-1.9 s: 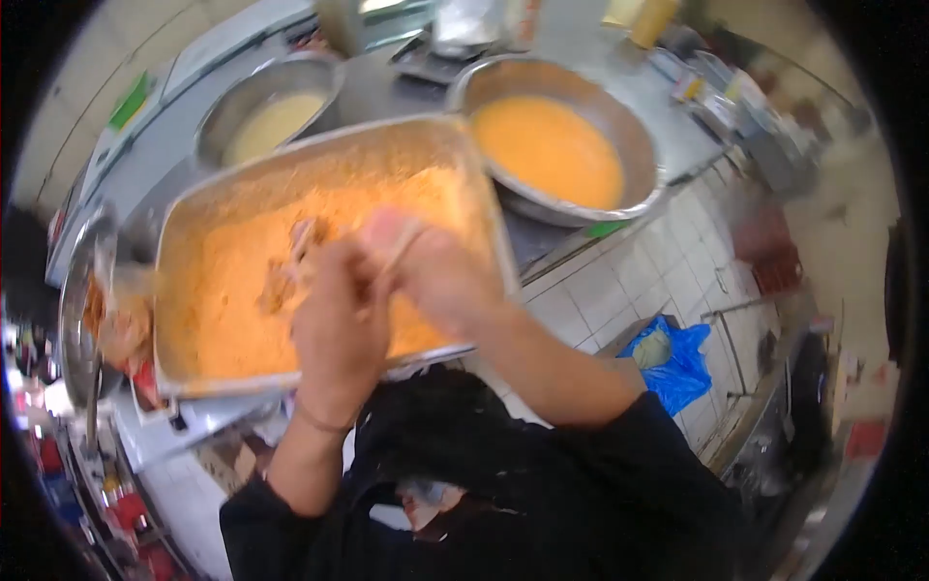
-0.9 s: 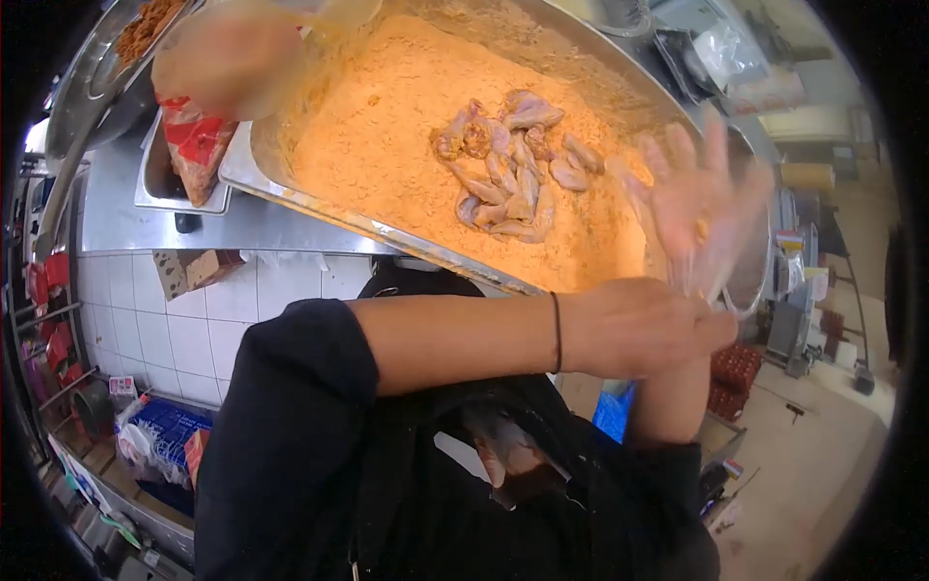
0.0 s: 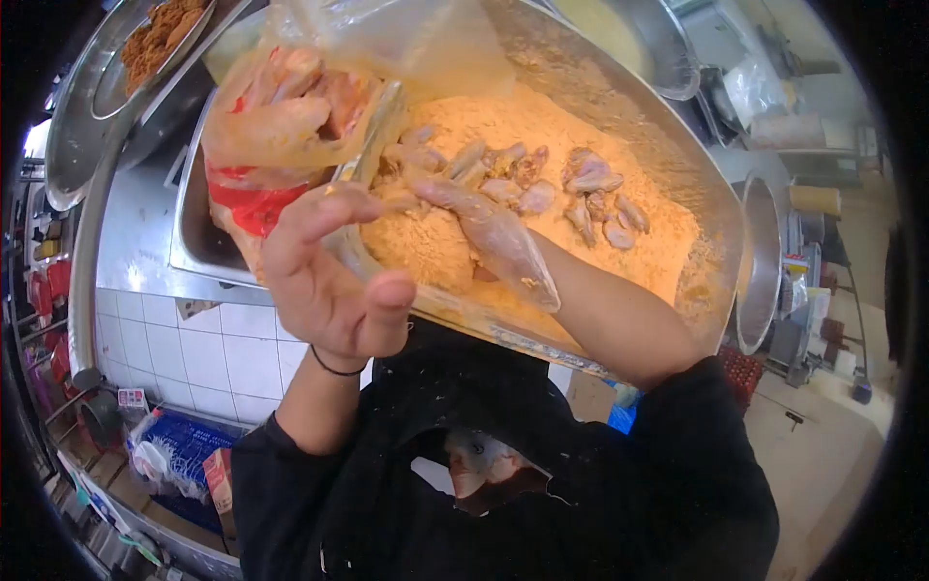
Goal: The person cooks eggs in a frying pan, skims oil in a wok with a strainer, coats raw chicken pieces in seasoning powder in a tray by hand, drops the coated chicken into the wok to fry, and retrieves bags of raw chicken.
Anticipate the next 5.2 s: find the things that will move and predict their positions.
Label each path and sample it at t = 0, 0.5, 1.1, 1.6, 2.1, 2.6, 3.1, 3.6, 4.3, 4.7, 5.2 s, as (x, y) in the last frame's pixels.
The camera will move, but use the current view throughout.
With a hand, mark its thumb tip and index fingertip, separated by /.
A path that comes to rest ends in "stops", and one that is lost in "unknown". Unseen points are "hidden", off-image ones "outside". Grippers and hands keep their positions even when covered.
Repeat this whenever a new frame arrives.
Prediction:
pile of raw chicken wing pieces: (508, 177) (496, 162) (472, 214) (498, 165) (478, 216) (539, 209) (602, 260) (597, 271) (544, 170) (474, 173) (477, 159)
left hand: (414, 306)/(330, 197) (423, 248)/(339, 191) (434, 247)/(353, 192) (418, 272)/(335, 204) (423, 261)/(346, 201) (431, 253)/(356, 189) (422, 248)/(355, 193) (433, 238)/(370, 181) (442, 256)/(372, 180) (442, 273)/(360, 187) (331, 451)/(262, 358)
right hand: (429, 173)/(384, 184) (587, 161)/(608, 154) (441, 160)/(396, 196) (535, 98)/(528, 103) (437, 137)/(422, 137) (467, 170)/(470, 151) (552, 172)/(558, 159) (617, 241)/(641, 238) (624, 143)/(571, 159) (556, 278)/(543, 281) (533, 111)/(498, 124)

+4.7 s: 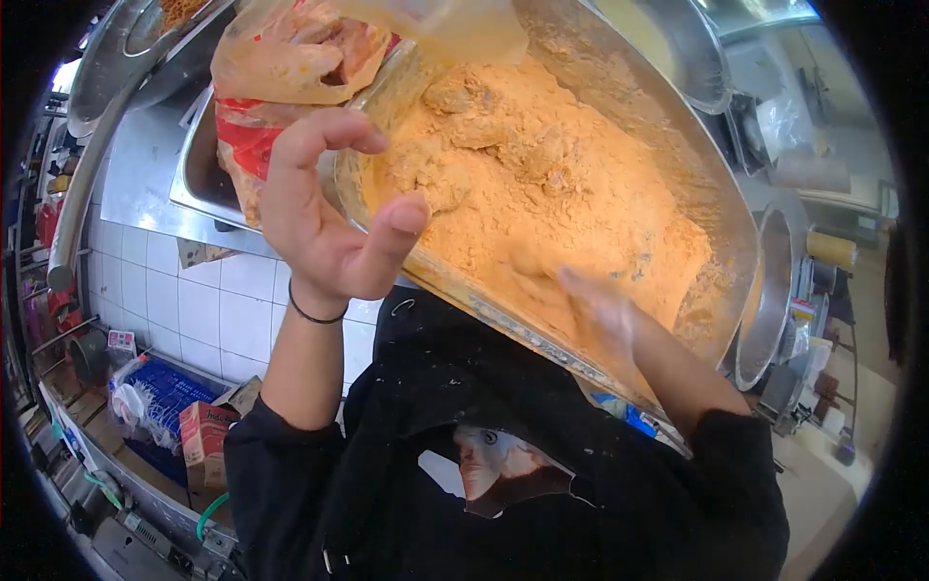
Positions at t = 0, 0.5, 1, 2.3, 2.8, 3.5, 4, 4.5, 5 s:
pile of raw chicken wing pieces: (486, 153) (485, 135) (461, 182) (470, 183) (493, 156) (477, 223) (557, 252) (568, 278) (605, 304)
left hand: (416, 213)/(349, 119) (270, 394)/(222, 282) (458, 288)/(430, 247) (462, 292)/(433, 239) (460, 292)/(434, 242) (461, 291)/(434, 238) (460, 287)/(434, 240) (479, 338)/(460, 297) (617, 505)/(658, 463)
right hand: (555, 269)/(542, 273) (550, 88)/(516, 101) (467, 193)/(478, 137) (565, 249)/(569, 239) (548, 141)/(521, 122) (404, 170)/(405, 181) (526, 255)/(529, 221) (492, 233)/(509, 210) (568, 245)/(580, 220)

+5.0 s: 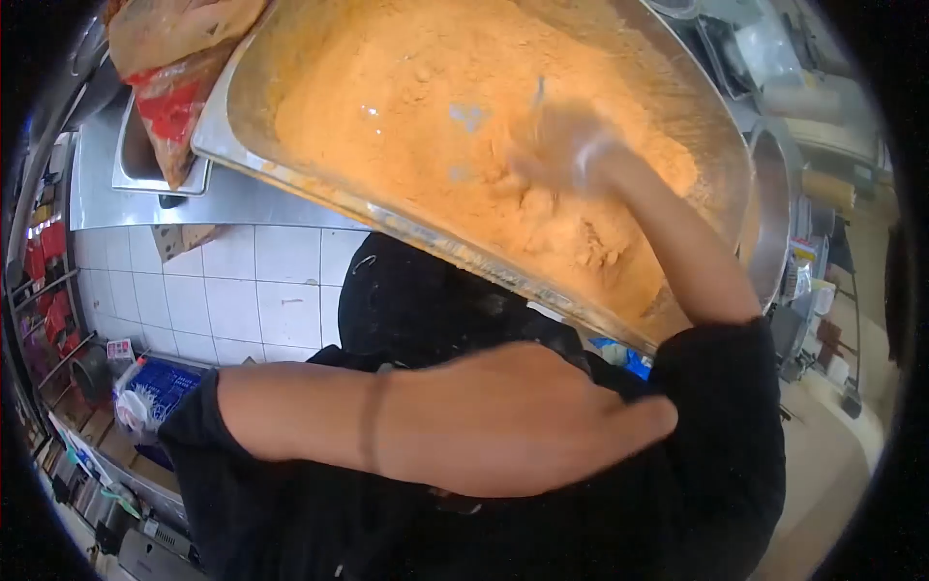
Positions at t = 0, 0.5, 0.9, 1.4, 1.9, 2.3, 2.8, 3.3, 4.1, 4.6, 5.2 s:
pile of raw chicken wing pieces: (573, 225) (623, 188) (574, 210) (584, 246) (588, 195) (549, 205) (486, 127) (473, 118) (445, 64) (400, 127) (491, 179)
left hand: (591, 474)/(644, 415) (358, 114)/(315, 85) (367, 99)/(332, 76) (386, 95)/(349, 66) (388, 93)/(346, 61) (397, 101)/(354, 62) (389, 94)/(340, 58) (382, 89)/(333, 57) (214, 135)/(173, 132) (239, 122)/(191, 121) (240, 118)/(198, 111)
right hand: (520, 160)/(534, 134) (529, 248)/(565, 228) (457, 112)/(460, 77) (581, 197)/(580, 215) (662, 171)/(640, 159) (606, 241)/(613, 252) (476, 84)/(449, 98) (494, 104)/(536, 96) (486, 52)/(480, 44) (396, 52)/(401, 73) (344, 95)/(379, 90)

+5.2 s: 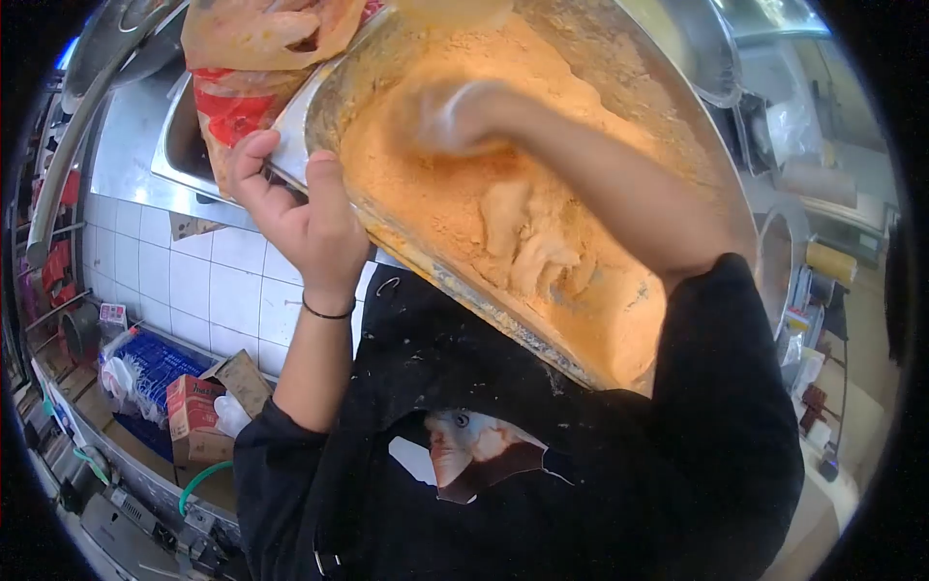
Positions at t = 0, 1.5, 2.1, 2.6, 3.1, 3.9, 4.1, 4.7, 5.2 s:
pile of raw chicken wing pieces: (530, 244) (623, 311) (593, 319) (613, 320) (575, 297) (556, 246) (475, 158) (506, 151) (449, 140)
left hand: (320, 154)/(275, 133) (310, 145)/(256, 142) (338, 177)/(302, 169) (386, 230)/(376, 201) (415, 229)/(391, 200) (419, 237)/(389, 203) stops
right hand: (408, 137)/(438, 134) (632, 330)/(609, 312) (490, 261)/(519, 260) (641, 277)/(643, 277) (588, 296)/(547, 273) (563, 228)/(530, 239) (471, 105)/(423, 116) (634, 228)/(649, 210) (484, 80)/(447, 95)

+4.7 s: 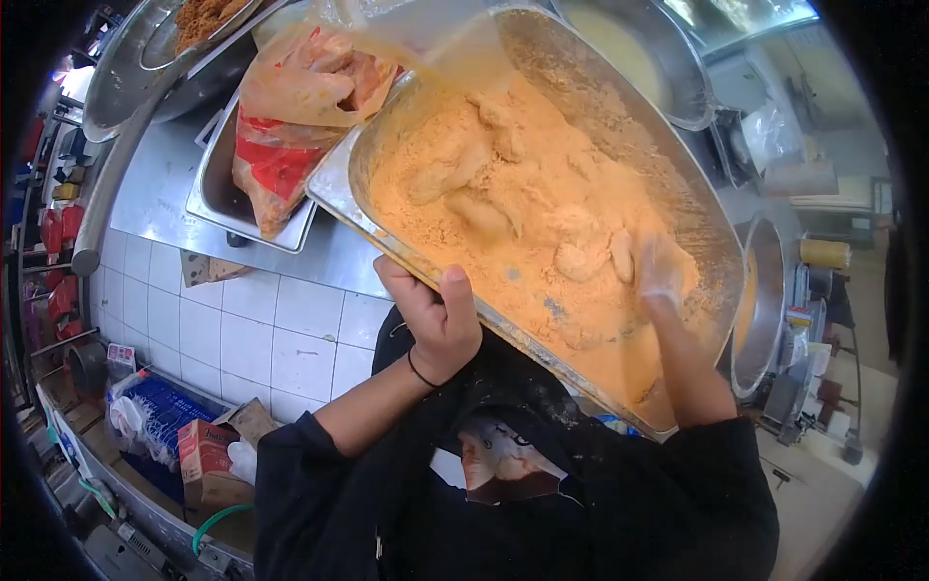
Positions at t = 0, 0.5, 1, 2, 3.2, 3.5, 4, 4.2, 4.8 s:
pile of raw chicken wing pieces: (508, 196) (466, 190) (457, 162) (550, 301) (577, 316) (584, 318) (557, 300) (560, 304) (496, 198)
right hand: (629, 254)/(641, 236) (492, 136)/(460, 150) (481, 81)/(495, 92) (465, 266)/(477, 251) (576, 296)/(574, 300) (631, 318)/(595, 299) (636, 313)/(631, 315) (609, 300)/(590, 317) (643, 261)/(643, 233)

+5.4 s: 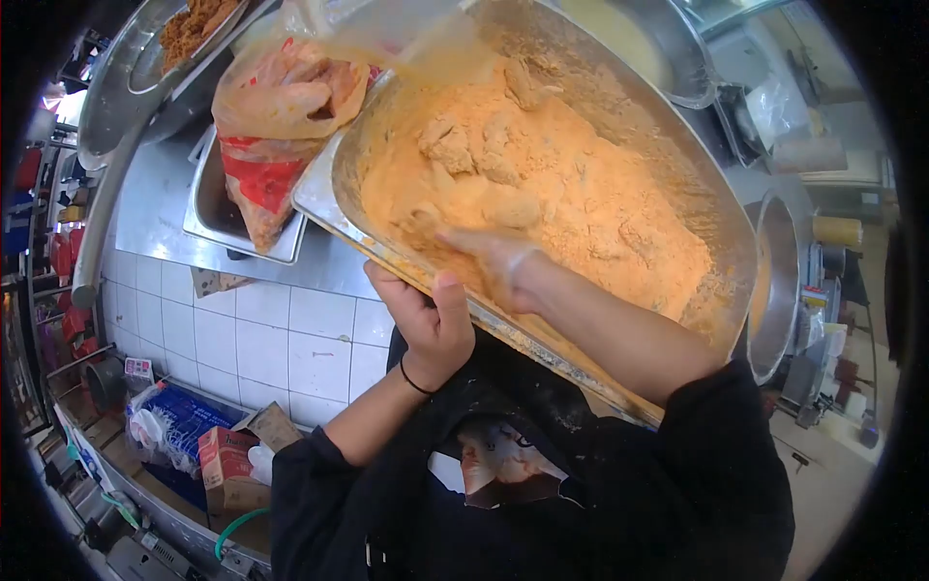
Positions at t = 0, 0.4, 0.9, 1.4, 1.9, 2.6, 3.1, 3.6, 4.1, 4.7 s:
pile of raw chicken wing pieces: (472, 174) (459, 158) (467, 183) (438, 165) (456, 150) (434, 170) (434, 189) (492, 241) (566, 293) (614, 313)
right hand: (439, 232)/(426, 246) (456, 163)/(460, 151) (606, 245)/(632, 231) (463, 146)/(420, 154) (546, 154)/(554, 134) (541, 108)/(535, 123) (433, 139)/(433, 141) (397, 204)/(407, 204) (514, 289)/(524, 260) (563, 266)/(603, 259)

